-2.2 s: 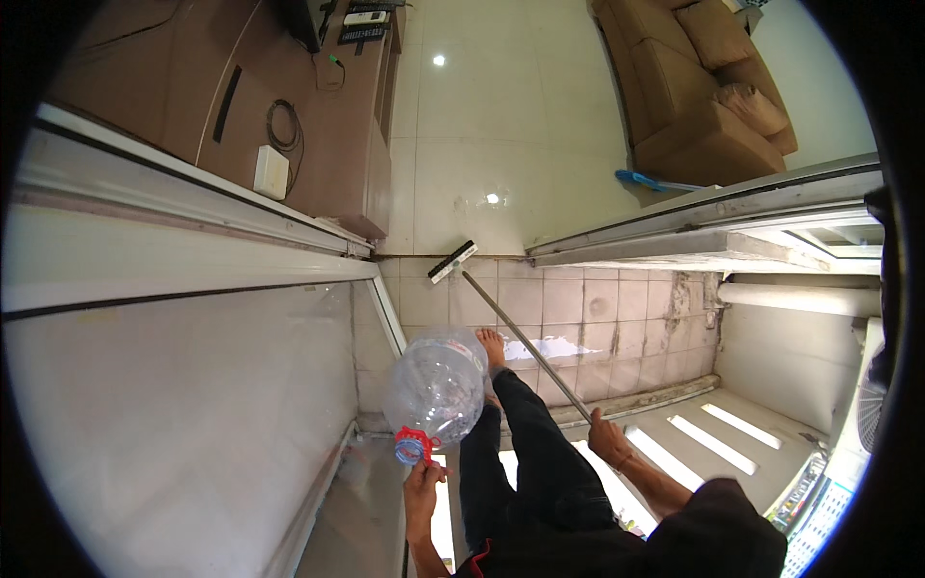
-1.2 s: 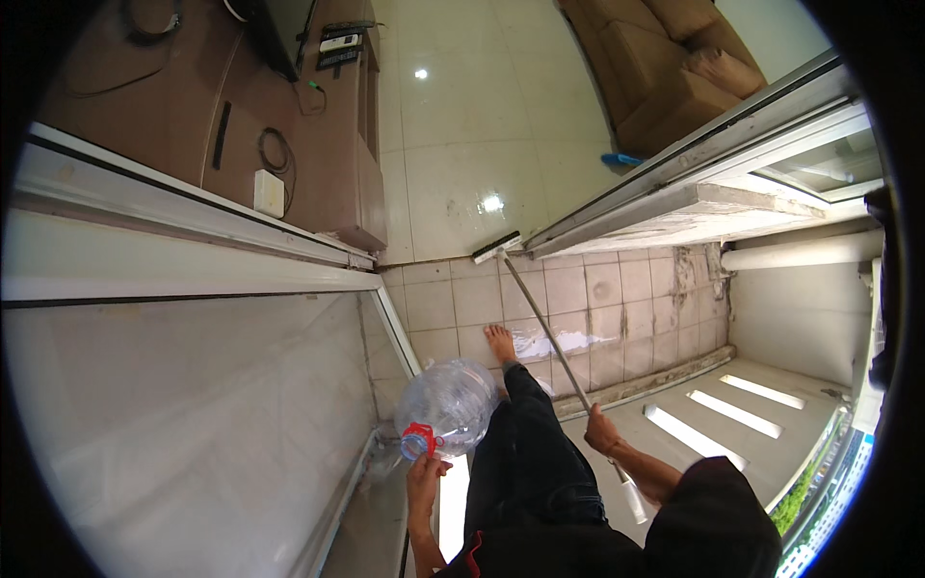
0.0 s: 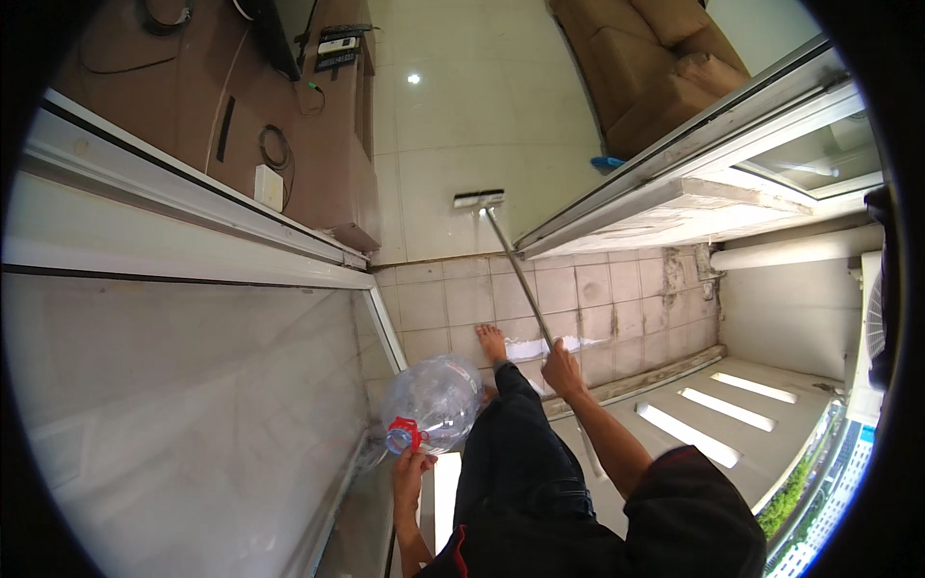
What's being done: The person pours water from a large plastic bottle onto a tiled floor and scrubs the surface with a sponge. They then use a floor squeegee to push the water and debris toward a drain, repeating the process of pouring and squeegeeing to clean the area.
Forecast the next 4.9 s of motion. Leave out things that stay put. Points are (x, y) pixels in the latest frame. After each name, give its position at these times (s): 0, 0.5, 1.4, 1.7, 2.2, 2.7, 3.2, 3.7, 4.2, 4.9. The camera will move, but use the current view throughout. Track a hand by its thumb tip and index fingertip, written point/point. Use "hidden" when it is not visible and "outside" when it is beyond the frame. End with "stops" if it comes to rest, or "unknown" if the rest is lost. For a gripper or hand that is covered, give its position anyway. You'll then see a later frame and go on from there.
large clear plastic bottle with red handle: (431, 406) (429, 399) (426, 405) (429, 404) (432, 407) (468, 392) (496, 365) (454, 320) (436, 211) (452, 191)
long-handled floor squeegee: (532, 303) (520, 344) (489, 336) (540, 344) (524, 306) (562, 291) (635, 296) (733, 315) (654, 335) (535, 302)
left hand: (420, 450)/(426, 455) (414, 450)/(420, 456) (418, 453)/(424, 459) (419, 450)/(425, 453) (414, 452)/(420, 453) (457, 450)/(459, 452) (487, 411)/(488, 415) (461, 298)/(456, 300) (432, 193)/(425, 197) (515, 311)/(502, 294)
right hand: (551, 362)/(557, 352) (537, 407)/(547, 400) (536, 389)/(540, 381) (601, 388)/(602, 384) (556, 310)/(557, 309) (631, 298)/(632, 292) (719, 307)/(720, 300) (773, 341)/(775, 337) (757, 395)/(758, 396) (601, 310)/(606, 303)

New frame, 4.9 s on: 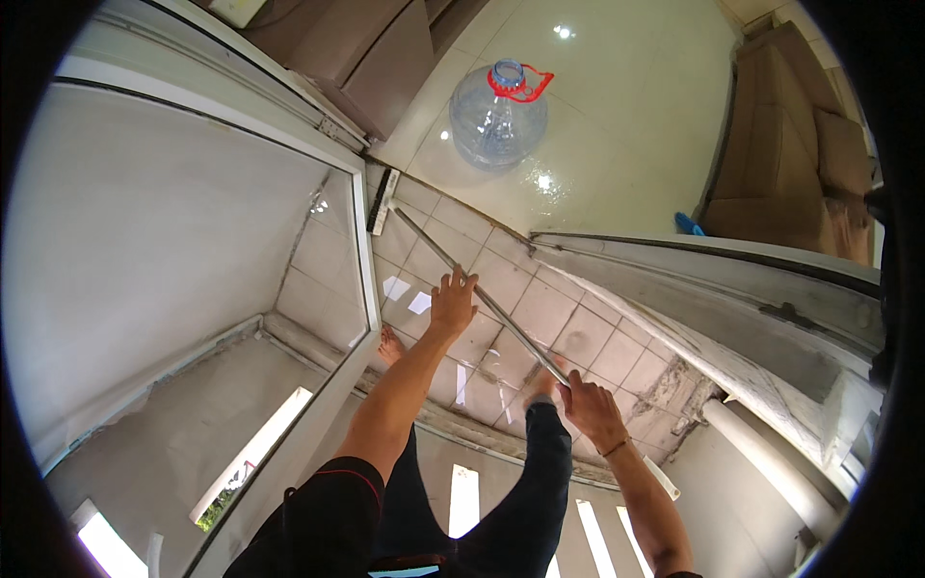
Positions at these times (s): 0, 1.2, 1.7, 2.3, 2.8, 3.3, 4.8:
long-handled floor squeegee: (500, 316) (531, 401) (623, 417) (695, 441) (681, 458) (555, 477) (460, 421)
white-framed glass door: (195, 318) (195, 318) (195, 318) (195, 318) (183, 292) (454, 382) (454, 382)
left hand: (474, 307)/(473, 277) (521, 378)/(518, 377) (613, 399)/(608, 393) (570, 404)/(560, 390) outside (513, 482)/(513, 457) (433, 386)/(423, 374)
right hand: (563, 389)/(575, 385) (613, 512)/(620, 504) (697, 518)/(700, 519) (744, 510)/(747, 510) (736, 512)/(740, 509) (665, 518)/(677, 512) (541, 484)/(554, 476)

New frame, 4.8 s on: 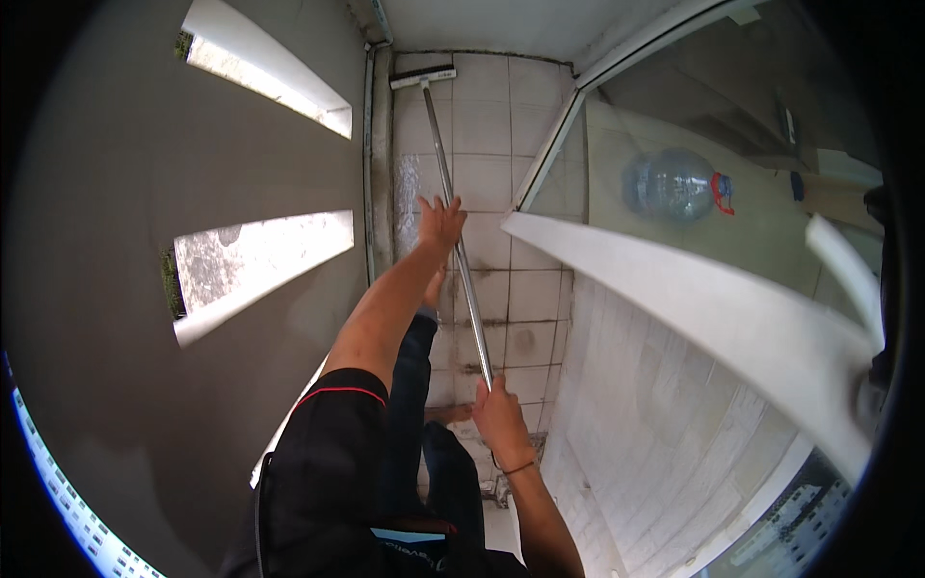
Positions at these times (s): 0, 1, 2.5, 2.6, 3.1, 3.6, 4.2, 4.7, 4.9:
long-handled floor squeegee: (464, 272) (489, 413) (506, 510) (508, 523) (552, 507) (516, 533) (496, 566) (494, 559) (506, 573)
left hand: (456, 230)/(459, 215) (477, 388)/(478, 377) (494, 520)/(494, 519) (493, 534)/(492, 533) (530, 460)/(532, 454) (496, 506)/(498, 504) (466, 549)/(471, 548) (472, 534)/(475, 535) (479, 557)/(483, 559)
right hand: (484, 389)/(495, 394) (521, 534)/(530, 536) outside outside outside outside outside outside outside

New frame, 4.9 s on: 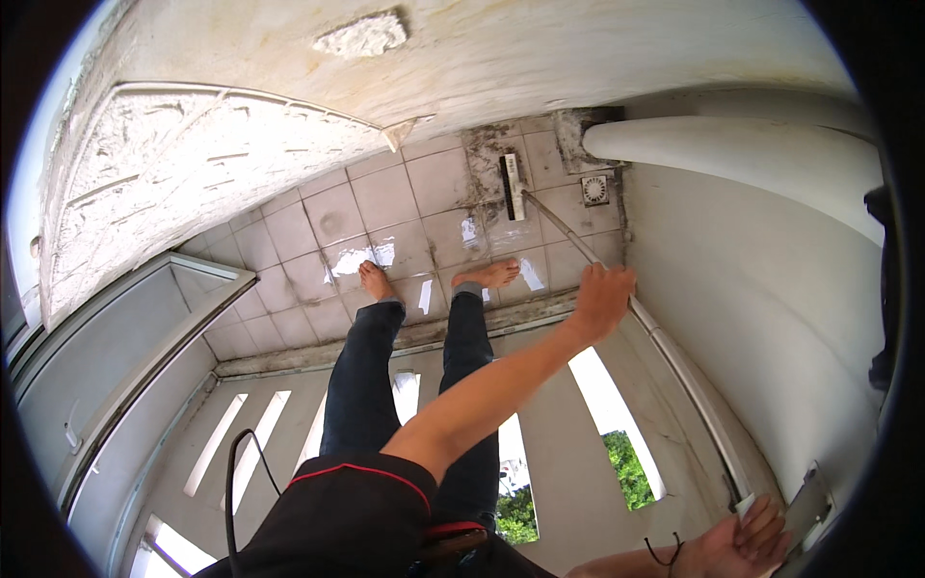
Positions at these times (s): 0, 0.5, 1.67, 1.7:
long-handled floor squeegee: (622, 289) (633, 276) (456, 410) (437, 413)
left hand: (617, 299)/(625, 292) (611, 269)/(614, 262) (447, 409)/(446, 401) (428, 412)/(426, 405)
right hand: (787, 550)/(751, 566) (776, 497)/(743, 523) outside outside

